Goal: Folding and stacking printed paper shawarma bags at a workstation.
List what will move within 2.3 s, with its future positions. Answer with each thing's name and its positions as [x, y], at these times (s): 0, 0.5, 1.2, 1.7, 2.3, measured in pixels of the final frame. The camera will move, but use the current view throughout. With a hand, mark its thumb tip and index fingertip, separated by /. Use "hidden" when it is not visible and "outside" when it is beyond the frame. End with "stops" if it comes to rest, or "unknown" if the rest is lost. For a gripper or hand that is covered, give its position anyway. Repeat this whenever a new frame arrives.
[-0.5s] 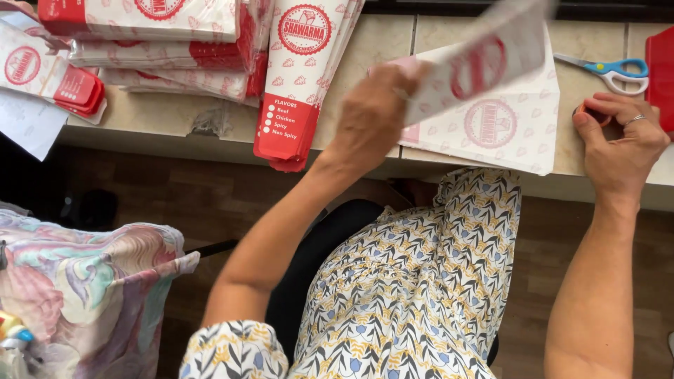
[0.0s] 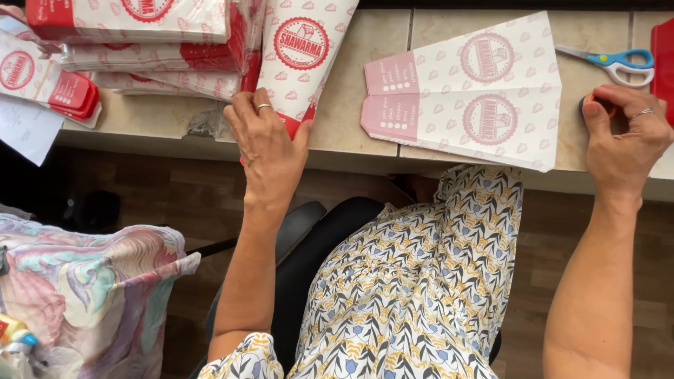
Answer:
left hand: [310, 122]/[265, 95] [326, 111]/[259, 83] [384, 145]/[377, 85] [382, 133]/[375, 81] [384, 134]/[378, 89]
right hand: [585, 93]/[599, 90] [559, 105]/[616, 80] [517, 173]/[554, 132] [517, 166]/[548, 134] [516, 165]/[549, 138]

